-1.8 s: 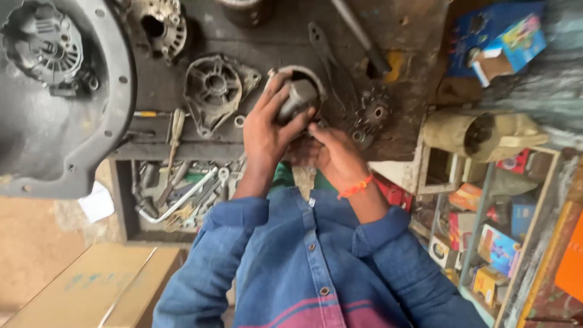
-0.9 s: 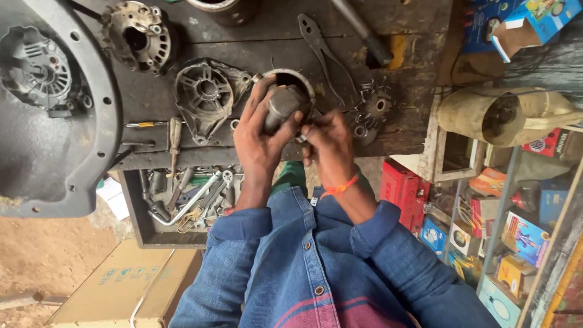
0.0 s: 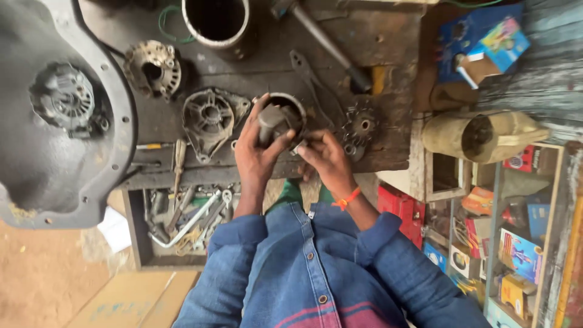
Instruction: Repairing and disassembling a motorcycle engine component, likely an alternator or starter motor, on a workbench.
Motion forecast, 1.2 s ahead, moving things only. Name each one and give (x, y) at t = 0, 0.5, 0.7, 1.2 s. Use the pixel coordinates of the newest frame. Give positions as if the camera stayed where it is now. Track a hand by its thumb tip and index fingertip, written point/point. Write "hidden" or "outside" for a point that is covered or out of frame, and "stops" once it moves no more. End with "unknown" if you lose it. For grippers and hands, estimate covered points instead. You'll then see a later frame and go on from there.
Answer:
claw-pole alternator rotor with shaft and bearing: (288, 128) (287, 115) stops
long steel chisel with flat head: (271, 129) (248, 98) (240, 111) (248, 120)
left hand: (290, 135)/(276, 112) (243, 91)/(242, 66) (220, 98)/(225, 64) (236, 131)/(248, 99)
right hand: (310, 149)/(315, 139) (371, 166)/(370, 157) (370, 167)/(370, 155) (356, 127)/(356, 113)

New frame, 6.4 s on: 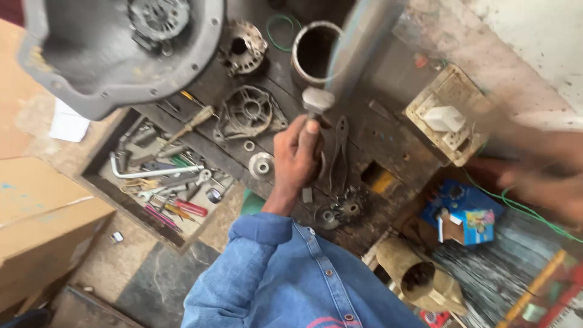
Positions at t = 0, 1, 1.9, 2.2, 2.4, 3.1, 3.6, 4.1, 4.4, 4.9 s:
claw-pole alternator rotor with shaft and bearing: hidden hidden (306, 159) (306, 159) (306, 159) (306, 159) (306, 159) (306, 159) (318, 151) outside
long steel chisel with flat head: (310, 128) (309, 128) (293, 126) (290, 123) (287, 120) (293, 126) (258, 80) (286, 76) stops
steel hammer with blue-marked head: hidden (423, 67) (529, 85) (462, 96) (432, 80) (403, 92) (395, 129) (370, 90) (373, 104) (373, 104)
left hand: (313, 122)/(325, 128) (309, 120)/(317, 128) (291, 108)/(305, 118) (288, 108)/(305, 120) (288, 105)/(305, 118) (293, 114)/(305, 126) (261, 75)/(253, 68) (273, 83)/(274, 56) (321, 163)/(323, 122) (239, 203)/(290, 146)

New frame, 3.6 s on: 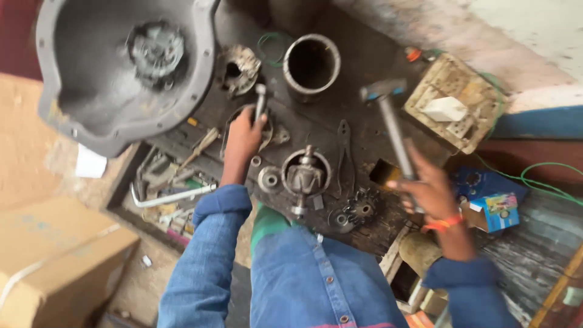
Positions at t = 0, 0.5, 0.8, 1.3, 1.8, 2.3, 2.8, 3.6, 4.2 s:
claw-pole alternator rotor with shaft and bearing: (305, 178) (305, 178) (317, 180) outside outside outside (229, 289) (253, 260) (254, 246)
long steel chisel with flat head: (258, 114) (281, 111) stops
steel hammer with blue-marked head: (396, 141) (368, 106) (368, 126) stops
left hand: (260, 109)/(251, 103) (272, 114)/(269, 91) (328, 185)/(324, 145) (240, 250)/(284, 186) (227, 242)/(261, 241) (216, 222)/(244, 216) (218, 210)/(243, 201) (236, 196)/(258, 194) (240, 195)/(258, 190)
right hand: (392, 186)/(408, 139) (363, 148)/(376, 127) (303, 209)/(293, 203) (282, 268)/(305, 267) (270, 303)/(296, 311) (255, 285)/(268, 295) (258, 272)/(266, 263) (260, 266)/(271, 264) (268, 256)/(265, 253)

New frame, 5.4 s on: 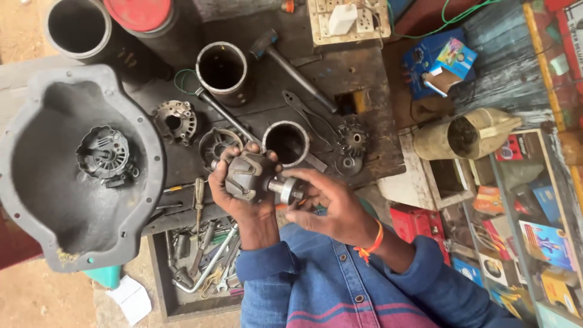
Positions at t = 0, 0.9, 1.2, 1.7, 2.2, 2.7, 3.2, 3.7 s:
claw-pole alternator rotor with shaft and bearing: (250, 177) (274, 151) (287, 144) (282, 142) (285, 137) stops
long steel chisel with flat head: (230, 118) (230, 118) (230, 118) (230, 118) (227, 113) (203, 74) (251, 96) (238, 88)
steel hammer with blue-marked head: (294, 76) (294, 76) (294, 76) (294, 76) (294, 76) (286, 58) (285, 59) (297, 53)
left hand: (218, 165)/(237, 152) (251, 136)/(254, 135) (271, 125)/(266, 125) (214, 132)/(210, 129) (222, 106)/(218, 110) (209, 122)/(199, 125) (269, 121)/(248, 120) (261, 114)/(245, 115)
right hand: (292, 216)/(285, 176) (322, 168)/(322, 165) (310, 176)/(308, 173) (316, 169)/(311, 170) (364, 156)/(361, 154) (314, 100)/(322, 85) (304, 95)/(301, 90) (333, 99)/(318, 80)

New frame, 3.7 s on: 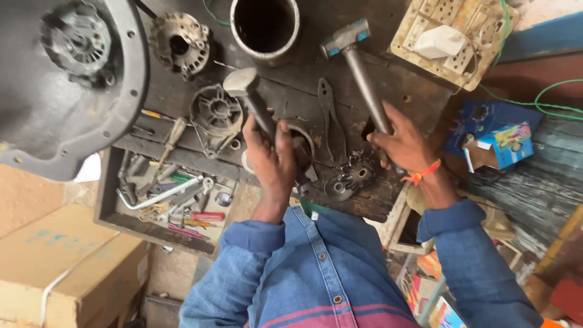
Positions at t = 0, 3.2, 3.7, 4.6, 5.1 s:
long steel chisel with flat head: (266, 126) (260, 125) (273, 119) (268, 127) (319, 141)
steel hammer with blue-marked head: (368, 96) hidden hidden (406, 178) (419, 211)
left hand: (282, 124)/(263, 111) (277, 136)/(253, 112) (286, 135)/(266, 108) (283, 137)/(277, 106) (318, 154)/(318, 122)

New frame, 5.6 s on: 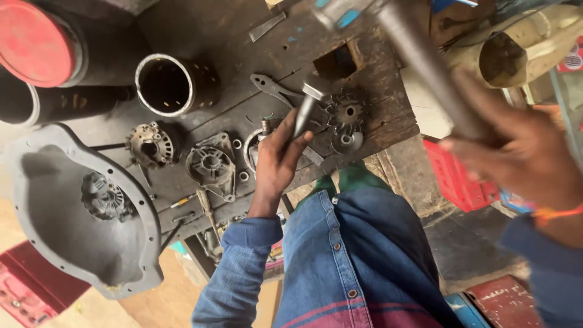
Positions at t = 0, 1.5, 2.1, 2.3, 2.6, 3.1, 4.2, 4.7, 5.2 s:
long steel chisel with flat head: (297, 130) (287, 134) (240, 134) (229, 135) (173, 159) (190, 130) (230, 107) (238, 126) (262, 108)
steel hammer with blue-marked head: (428, 73) (461, 91) (438, 118) (429, 120) (429, 129) (393, 143) (388, 109) (418, 96) (464, 76)
left hand: (309, 136)/(296, 109) (296, 144)/(289, 115) (254, 135)/(240, 115) (243, 136)/(226, 112) (194, 156)/(189, 139) (165, 133)/(174, 112) (235, 107)/(239, 101) (241, 129)/(240, 116) (274, 112)/(271, 94)
right hand: (445, 150)/(458, 71) (457, 185)/(465, 118) (446, 192)/(461, 125) (439, 197)/(450, 132) (437, 195)/(447, 140) (398, 181)/(404, 145) (401, 158)/(408, 114) unknown

